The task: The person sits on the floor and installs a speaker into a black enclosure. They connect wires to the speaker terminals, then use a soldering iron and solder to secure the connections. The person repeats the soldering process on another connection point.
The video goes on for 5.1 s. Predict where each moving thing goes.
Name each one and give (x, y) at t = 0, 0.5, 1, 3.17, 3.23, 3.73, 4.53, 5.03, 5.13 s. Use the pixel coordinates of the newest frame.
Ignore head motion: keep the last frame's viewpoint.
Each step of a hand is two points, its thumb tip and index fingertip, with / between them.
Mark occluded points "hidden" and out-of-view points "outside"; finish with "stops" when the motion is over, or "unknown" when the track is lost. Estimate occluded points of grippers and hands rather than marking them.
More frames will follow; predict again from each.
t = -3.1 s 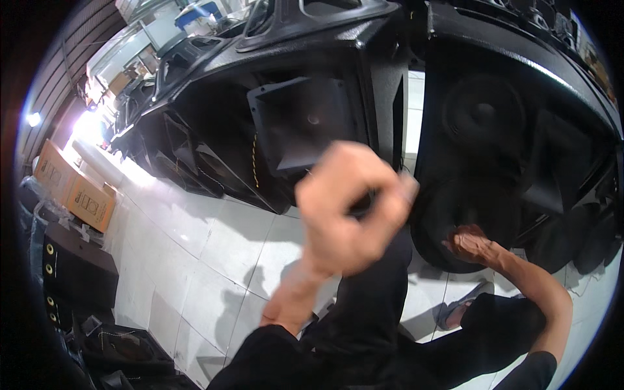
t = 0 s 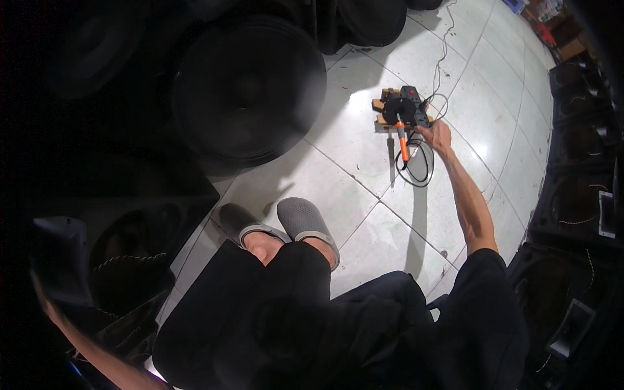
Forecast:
black horn tweeter with silver driver: (62, 258) (62, 258) (62, 258) hidden hidden hidden (90, 177) (94, 172) (100, 169)
soldering stand with power strip and orange iron: (404, 111) (371, 200) (314, 279) hidden hidden (227, 264) stops
right hand: (414, 129)/(431, 135) (399, 183)/(417, 188) (397, 183)/(413, 179) (417, 188)/(429, 188) (415, 191)/(427, 189) (379, 194)/(393, 189) (294, 176)/(300, 153) (129, 266)/(93, 250) (118, 276)/(79, 265)

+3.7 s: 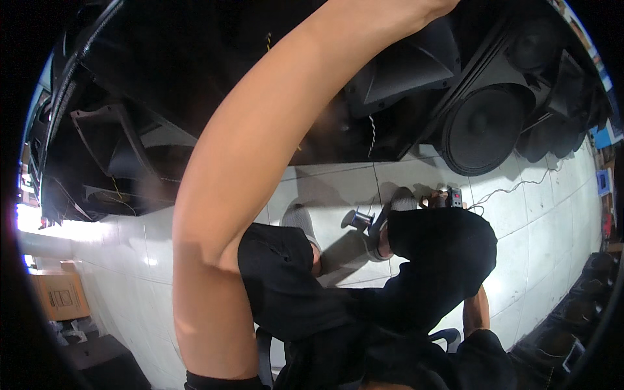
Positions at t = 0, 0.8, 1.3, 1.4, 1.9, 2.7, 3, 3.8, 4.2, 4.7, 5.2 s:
black horn tweeter with silver driver: hidden (395, 39) (397, 40) (407, 47) (426, 71) (443, 79) (445, 80) (429, 65) (449, 85) (442, 99) (432, 103)
right hand: (458, 250)/(466, 253) (485, 193)/(492, 184) (499, 152)/(513, 125) (496, 146)/(515, 117) (469, 113)/(480, 102) (468, 118)/(470, 122) (467, 122)/(463, 122) (479, 92)/(484, 79) (459, 131)/(452, 111) (446, 157)/(437, 136) (438, 163)/(436, 140)

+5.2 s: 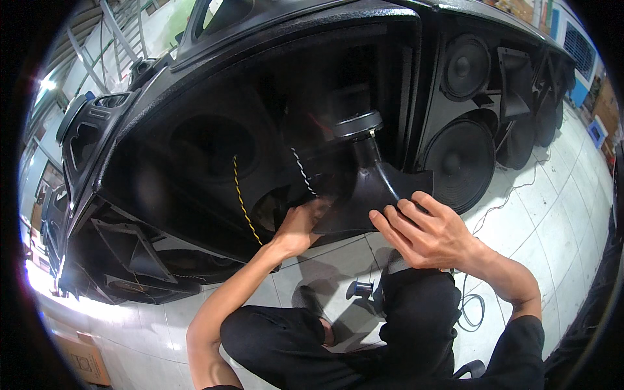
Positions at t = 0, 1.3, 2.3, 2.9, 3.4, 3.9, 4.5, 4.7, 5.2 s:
black horn tweeter with silver driver: (372, 175) (331, 208) stops
black and white twisted wire: (305, 175) (332, 164) (275, 175) (307, 196) (309, 166) (314, 169) (318, 198) (320, 195) (325, 204)
left hand: (320, 233)/(327, 204) (300, 143)/(311, 152) (324, 226)/(329, 214) (281, 204)/(288, 196) (284, 205)/(292, 189) (291, 210)/(298, 190) (304, 219)/(304, 210) (304, 219)/(305, 210) (310, 227)/(310, 215)
right hand: (389, 229)/(376, 212) (354, 222)/(346, 207) (339, 213)/(349, 209) (451, 161)/(444, 168) (397, 283)/(391, 283) (391, 264)/(384, 259) (327, 204)/(323, 188) (330, 213)/(327, 203) (340, 206)/(332, 202)

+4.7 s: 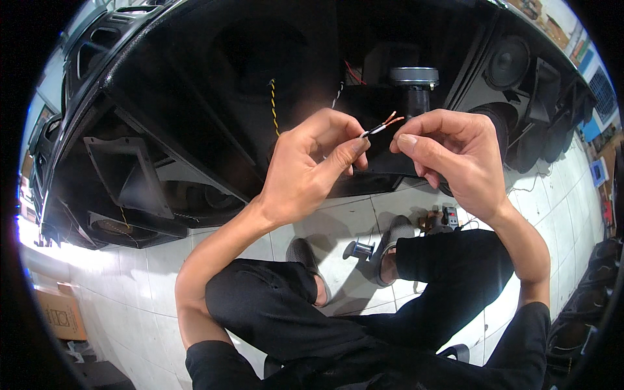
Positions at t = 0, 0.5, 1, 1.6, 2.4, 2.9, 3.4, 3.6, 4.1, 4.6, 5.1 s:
black and white twisted wire: (371, 133) (376, 141) (371, 134) (389, 143) (370, 144) (369, 136) (364, 145) (357, 127) (369, 117) (374, 78) (393, 102)
left hand: (365, 148)/(362, 141) (368, 158)/(366, 147) (359, 137)/(356, 129) (370, 160)/(371, 133) (355, 143)/(354, 139) (351, 139)/(350, 127) (346, 148)/(349, 128) (348, 141)/(349, 132) (337, 129)/(346, 119) (333, 86)/(333, 76) (359, 74)/(364, 71)
right hand: (405, 141)/(395, 135) (413, 138)/(398, 135) (418, 153)/(411, 143) (440, 140)/(432, 126) (434, 173)/(429, 157) (445, 169)/(440, 151) (450, 165)/(445, 152) (464, 142)/(458, 127) (480, 118)/(472, 109) (463, 126)/(458, 116) (433, 121)/(425, 99)

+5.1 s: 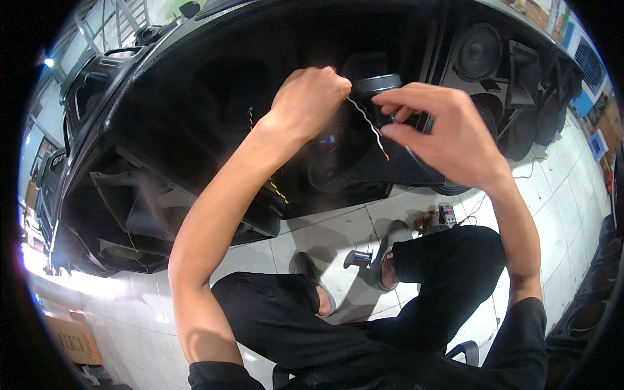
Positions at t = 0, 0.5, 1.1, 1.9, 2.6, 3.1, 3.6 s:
black and white twisted wire: (363, 113) (365, 104) (367, 122) (368, 132) (375, 132) (379, 128) (383, 124)
left hand: (326, 91)/(332, 87) (329, 84)/(333, 76) (367, 93)/(367, 81) (372, 97)/(372, 86) (376, 95)/(376, 86) stops
right hand: (393, 127)/(384, 106) (395, 90)/(393, 83) (400, 79)/(393, 76) (397, 102)/(390, 101) (402, 100)/(394, 97) (402, 98)/(400, 94) (394, 104)/(400, 99)

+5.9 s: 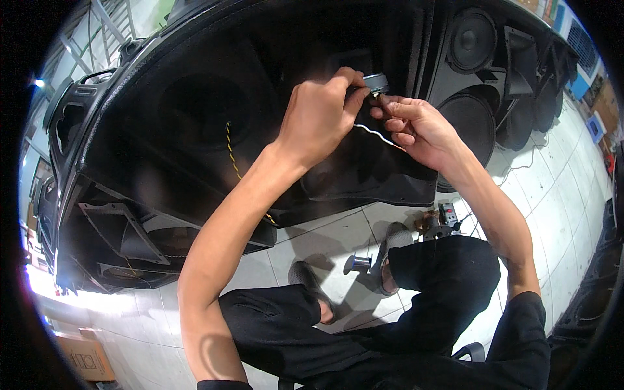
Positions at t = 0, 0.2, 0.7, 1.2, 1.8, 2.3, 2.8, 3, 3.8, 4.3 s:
black and white twisted wire: (371, 132) (370, 126) (372, 127) (373, 125) (378, 122) (379, 121) (383, 122) (381, 122) (382, 120) (377, 120)
left hand: (357, 95)/(356, 83) (357, 91)/(355, 79) (358, 90)/(356, 79) (359, 92)/(358, 80) (360, 87)/(357, 79) stops
right hand: (389, 101)/(375, 102) (388, 97)/(374, 97) (390, 94)/(378, 99) (390, 94)/(376, 96) (386, 92)/(377, 95) (388, 91)/(379, 93) (390, 91)/(381, 95) (390, 92)/(380, 96) (390, 92)/(380, 96) (402, 97)/(395, 96)

